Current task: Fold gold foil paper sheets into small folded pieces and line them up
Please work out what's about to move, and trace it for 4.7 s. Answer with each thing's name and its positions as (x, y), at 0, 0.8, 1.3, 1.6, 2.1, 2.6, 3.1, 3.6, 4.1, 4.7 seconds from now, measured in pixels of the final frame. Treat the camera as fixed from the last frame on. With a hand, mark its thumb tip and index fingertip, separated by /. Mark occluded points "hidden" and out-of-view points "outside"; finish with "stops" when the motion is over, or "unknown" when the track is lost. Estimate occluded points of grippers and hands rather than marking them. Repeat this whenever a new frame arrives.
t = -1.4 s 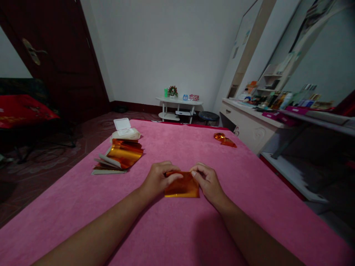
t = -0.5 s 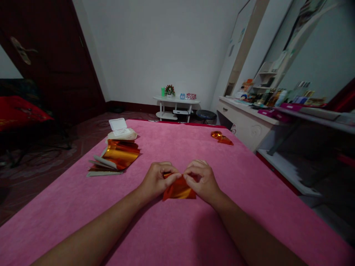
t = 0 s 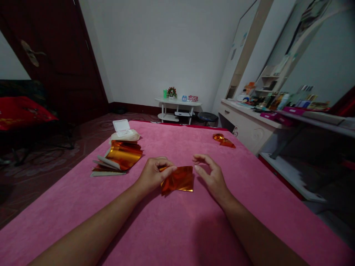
gold foil paper sheet: (178, 180) (181, 188) (185, 181) (195, 175) (184, 188) (182, 181) (184, 181) (183, 186) (189, 185) (186, 186)
left hand: (174, 167)/(174, 172) (178, 179)/(179, 181) (170, 171)/(172, 174) (162, 160)/(164, 163) (179, 170)/(180, 177) (174, 167)/(173, 174) (177, 169)/(173, 178) (175, 180)/(178, 184) (174, 191)/(176, 190) (175, 186)/(177, 189)
right hand: (198, 166)/(196, 160) (186, 177)/(184, 181) (193, 171)/(192, 175) (201, 165)/(200, 168) (188, 173)/(187, 177) (190, 171)/(194, 177) (189, 171)/(191, 163) (194, 176)/(191, 177) (158, 210)/(173, 176) (190, 209)/(195, 180)

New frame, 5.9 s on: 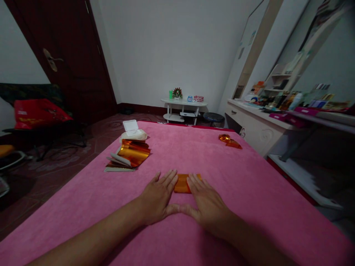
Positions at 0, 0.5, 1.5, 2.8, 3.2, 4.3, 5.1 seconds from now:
gold foil paper sheet: (184, 183) (190, 182) (189, 166) (174, 200) (180, 182) (180, 188) (180, 189)
left hand: (182, 211)/(178, 179) (216, 225)/(201, 179) (178, 163)/(172, 154) (176, 188)/(186, 167) (171, 171)/(175, 169) (170, 182)/(169, 172) (174, 177)/(174, 177)
right hand: (180, 206)/(188, 179) (196, 208)/(198, 181) (201, 166)/(199, 168) (188, 183)/(185, 171) (199, 179)/(193, 181) (197, 182)/(186, 181) (192, 174)/(190, 169)

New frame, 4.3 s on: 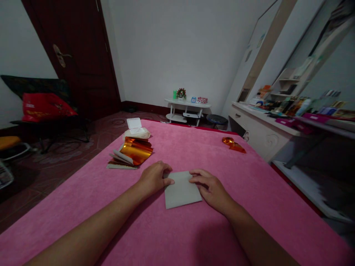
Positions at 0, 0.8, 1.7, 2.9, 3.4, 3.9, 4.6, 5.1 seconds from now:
gold foil paper sheet: (182, 189) (183, 190) (185, 187) (186, 182) (185, 196) stops
left hand: (172, 182)/(171, 172) (177, 177)/(177, 177) (177, 180)/(178, 160) (172, 193)/(186, 194) (178, 206)/(182, 210) (172, 200)/(171, 196) (175, 196)/(164, 208) (176, 199)/(165, 212)
right hand: (200, 184)/(189, 182) (195, 176)/(193, 171) (198, 179)/(197, 168) (200, 194)/(192, 196) (200, 207)/(198, 212) (202, 200)/(205, 210) (200, 202)/(201, 207) (201, 201)/(199, 205)

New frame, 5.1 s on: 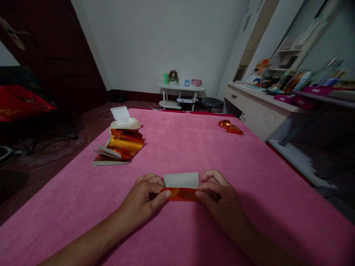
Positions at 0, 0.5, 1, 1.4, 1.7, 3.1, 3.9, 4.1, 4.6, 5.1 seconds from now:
gold foil paper sheet: (182, 187) (182, 192) (181, 194) (178, 181) stops
left hand: (172, 192)/(161, 206) (167, 192)/(164, 203) (168, 203)/(167, 207) (167, 200)/(172, 200) (166, 193)/(169, 197) (166, 186)/(165, 181) (165, 184)/(164, 177) (165, 185)/(165, 176) (165, 185)/(164, 175) (166, 185)/(161, 176)
right hand: (199, 191)/(197, 195) (196, 203)/(194, 206) (198, 209)/(197, 212) (198, 184)/(192, 187) (197, 188)/(193, 192) (199, 182)/(204, 190) stops

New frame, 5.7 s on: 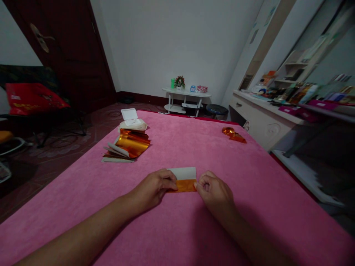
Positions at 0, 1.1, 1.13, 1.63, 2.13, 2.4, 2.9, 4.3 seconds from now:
left hand: (171, 187)/(181, 193) (178, 190)/(192, 184) (178, 190)/(192, 184) (180, 190)/(190, 185) (178, 191)/(193, 183) (178, 191)/(194, 183) (179, 192)/(191, 182) (183, 195)/(179, 158)
right hand: (199, 183)/(203, 191) (199, 183)/(202, 190) (199, 183)/(201, 190) (194, 193)/(187, 189) (195, 222)/(191, 197) (204, 193)/(203, 187) (193, 181)/(197, 180) (188, 184)/(191, 186)

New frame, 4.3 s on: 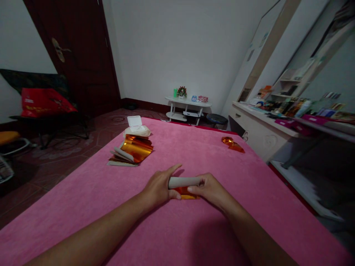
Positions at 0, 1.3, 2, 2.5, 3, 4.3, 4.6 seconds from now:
gold foil paper sheet: (185, 187) (186, 174) (185, 181) (189, 172) (183, 170) (186, 170) (182, 172)
left hand: (184, 200)/(181, 165) (168, 161)/(169, 179) (181, 184)/(177, 194) (186, 180)/(182, 196) (181, 177)/(172, 192) (178, 170)/(179, 175) (191, 180)/(192, 186)
right hand: (188, 190)/(191, 192) (189, 178)/(188, 175) (192, 177)/(190, 177) (185, 177)/(185, 184) (215, 164)/(212, 173) (194, 174)/(193, 185) (190, 177)/(189, 186)

